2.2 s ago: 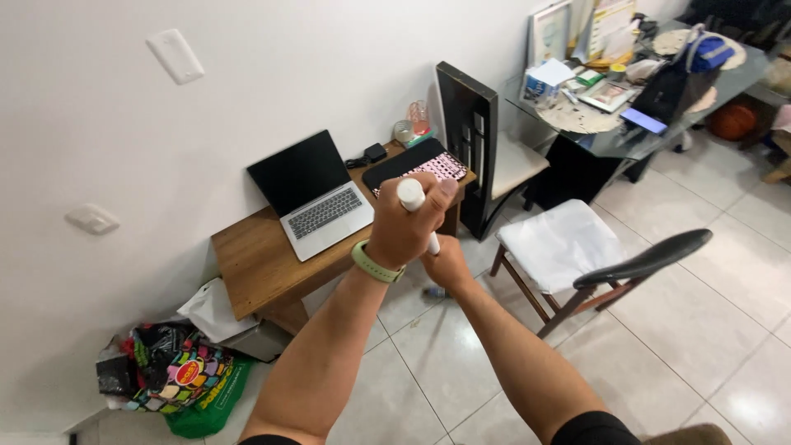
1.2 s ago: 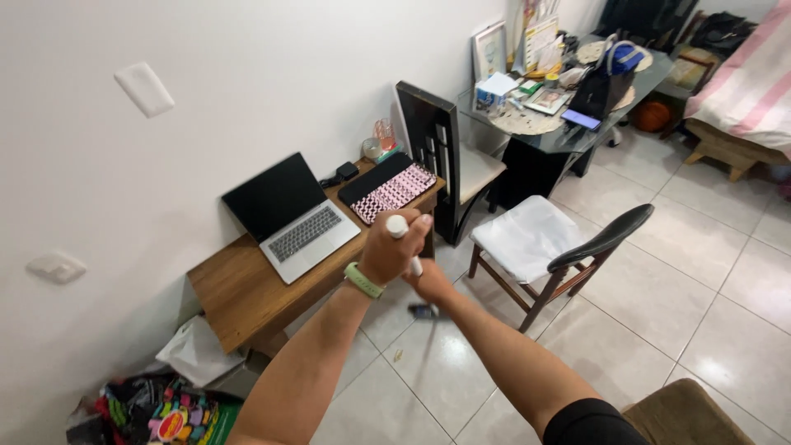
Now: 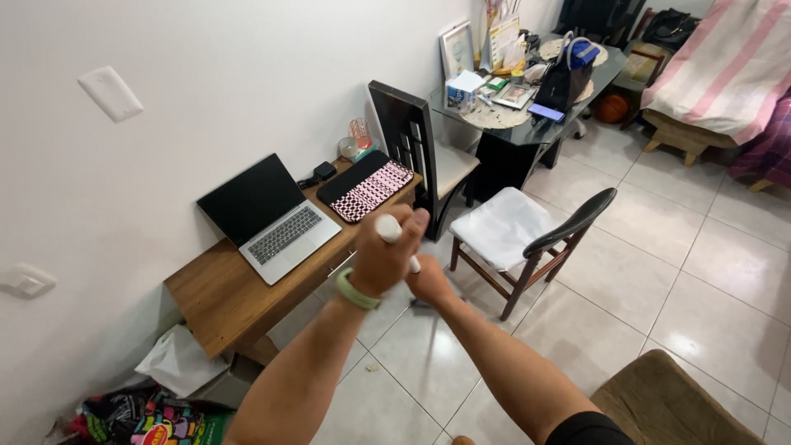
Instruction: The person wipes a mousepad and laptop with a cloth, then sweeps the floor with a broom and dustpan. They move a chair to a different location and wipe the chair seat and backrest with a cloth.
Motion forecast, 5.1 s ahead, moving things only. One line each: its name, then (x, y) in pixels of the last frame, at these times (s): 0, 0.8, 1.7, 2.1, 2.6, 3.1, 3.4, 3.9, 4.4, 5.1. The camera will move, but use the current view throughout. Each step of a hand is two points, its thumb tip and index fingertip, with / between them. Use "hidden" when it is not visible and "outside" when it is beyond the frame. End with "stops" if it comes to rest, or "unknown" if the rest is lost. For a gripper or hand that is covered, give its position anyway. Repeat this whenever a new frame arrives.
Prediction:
broom with white handle: (413, 263) (356, 294) (418, 339) (392, 352) outside (297, 418) (338, 435) (460, 359) (534, 366) (525, 345)
left hand: (426, 212)/(408, 248) (351, 240)/(344, 276) (450, 274)/(441, 311) (422, 327)/(406, 366) (282, 417)/outside (278, 395)/(281, 443) (298, 373)/(310, 436) (488, 339)/(470, 373) (642, 377)/(577, 407) (592, 318)/(539, 344)
right hand: (385, 275)/(398, 290) (353, 290)/(365, 303) (390, 330)/(410, 352) (360, 363)/(376, 377) (297, 428)/(328, 441) (290, 409)/(290, 399) (330, 417)/(351, 429) (414, 384)/(429, 394) (480, 351)/(491, 357) (503, 327)/(512, 342)

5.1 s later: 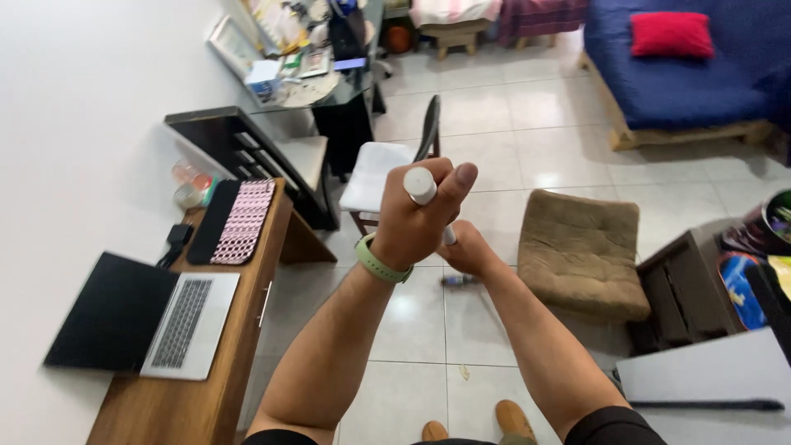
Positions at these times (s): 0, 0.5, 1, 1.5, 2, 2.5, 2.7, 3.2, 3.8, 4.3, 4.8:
broom with white handle: (447, 235) (439, 250) (456, 293) (479, 409) outside outside outside outside outside (678, 399) (626, 394)
gray long-handled dustpan: (643, 404) (643, 404) (643, 404) (643, 404) (643, 404) (643, 404) (643, 404) (643, 404) (643, 404) (660, 439) (636, 427)
left hand: (468, 164)/(450, 214) (462, 189)/(443, 215) (485, 259)/(462, 295) outside outside outside outside outside outside (693, 357)/(694, 393) (636, 364)/(645, 399)
right hand: (427, 242)/(441, 248) (424, 251)/(440, 266) (445, 278)/(457, 295) (444, 356)/(462, 374) outside/(435, 410) (442, 433)/(446, 411) (489, 425)/(488, 406) (592, 425)/(577, 414) outside (781, 422)/outside (720, 422)/(714, 413)

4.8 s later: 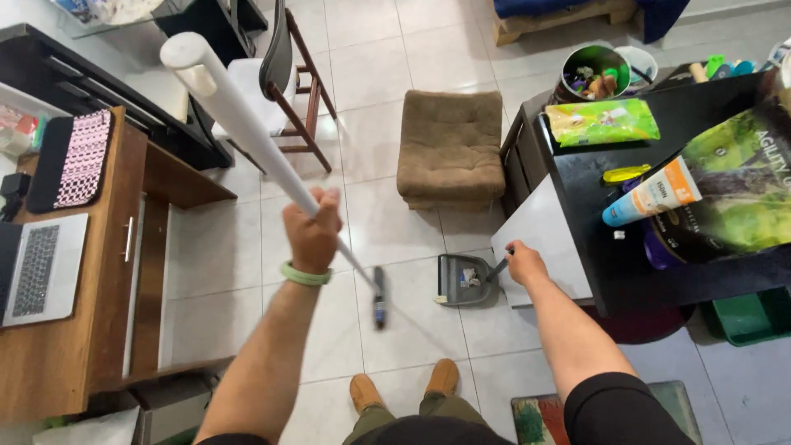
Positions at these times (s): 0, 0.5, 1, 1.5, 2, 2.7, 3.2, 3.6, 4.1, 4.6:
broom with white handle: (321, 218) (348, 220) (421, 196) (456, 202) (444, 211) (303, 229) (143, 262) (109, 276) outside (22, 305)
gray long-handled dustpan: (468, 279) (466, 289) (483, 305) (484, 298) (482, 298) (432, 285) (397, 281) (383, 280) (344, 277) (326, 273)
left hand: (331, 192)/(337, 219) (352, 178)/(358, 217) (449, 177)/(430, 203) (483, 161)/(466, 201) (463, 180)/(442, 200) (311, 195)/(310, 224) (136, 224)/(148, 262) (99, 247)/(108, 277) outside outside/(23, 301)
right hand: (509, 256)/(509, 251) (500, 267)/(505, 265) (508, 284)/(516, 284) (516, 282)/(523, 280) (515, 283)/(522, 282) (447, 261)/(449, 255) (398, 256)/(401, 250) (354, 259)/(360, 253) (300, 246)/(308, 240) (287, 250)/(290, 245)

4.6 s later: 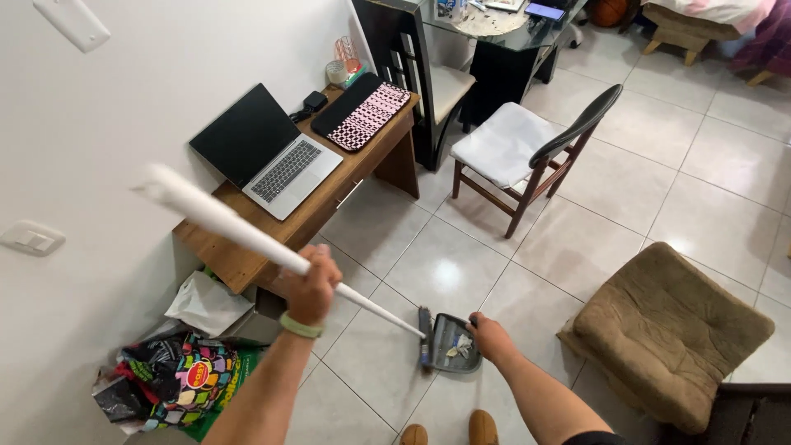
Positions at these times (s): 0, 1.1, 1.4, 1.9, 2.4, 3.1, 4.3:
broom with white handle: (328, 279) (318, 345) (284, 368) (309, 374) (194, 409) (194, 346) (450, 352)
gray long-handled dustpan: (457, 344) (467, 348) (458, 336) (450, 339) (403, 335) (392, 333) (510, 413)
left hand: (326, 247)/(330, 278) (301, 312)/(314, 346) (277, 333)/(292, 365) (295, 342)/(306, 379) (187, 375)/(205, 408) (167, 314)/(175, 349) (472, 318)/(454, 356)
right hand: (468, 326)/(471, 321) (465, 327)/(470, 321) (463, 320)/(465, 313) (447, 319)/(449, 313) (405, 320)/(406, 314) (398, 316)/(401, 310) (573, 409)/(576, 402)

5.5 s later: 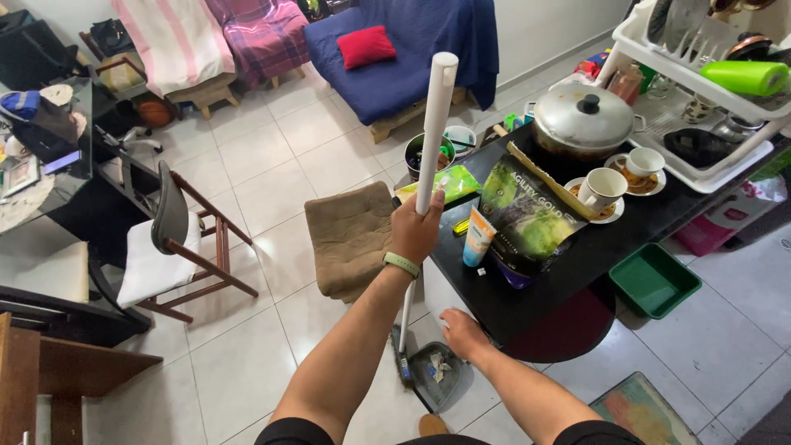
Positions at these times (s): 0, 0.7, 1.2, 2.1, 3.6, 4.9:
broom with white handle: (419, 229) (444, 233) (435, 243) hidden hidden hidden
wooden chair with white seat: (171, 250) (171, 250) (171, 250) (171, 250) (164, 249) (141, 262)
left hand: (442, 190)/(433, 217) (457, 230)/(455, 208) (417, 238)/(410, 222) (120, 243)/(122, 247) (113, 243)/(122, 254) (84, 94)/(79, 97)
right hand: (444, 325)/(441, 315) (414, 314)/(414, 298) (392, 299)/(398, 286) (194, 255)/(195, 240) (136, 196)/(132, 196) (117, 79)/(130, 75)

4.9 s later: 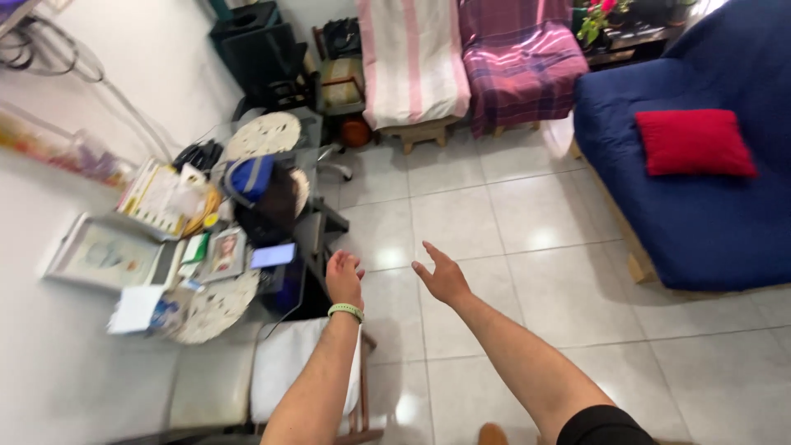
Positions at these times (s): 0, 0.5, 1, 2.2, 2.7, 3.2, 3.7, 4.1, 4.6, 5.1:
black office chair: (274, 87) (274, 87) (274, 87) (275, 67) (282, 82) (297, 76) (336, 101) (359, 106) (389, 133) (418, 180)
left hand: (353, 258)/(342, 251) (364, 118)/(378, 120) (360, 61)/(350, 57) (293, 6)/(277, 10) (305, 23)/(288, 27) (318, 39)/(309, 42) (361, 43)/(352, 45) (390, 50)/(389, 48) (421, 72)/(413, 76) (463, 125)/(456, 125)
right hand: (414, 264)/(427, 244) (433, 131)/(440, 126) (408, 52)/(408, 53) (290, 3)/(290, 5) (290, 17)/(294, 25) outside/(302, 2) (338, 31)/(334, 36) (341, 37)/(341, 39) (368, 52)/(368, 55) (391, 77)/(383, 86)

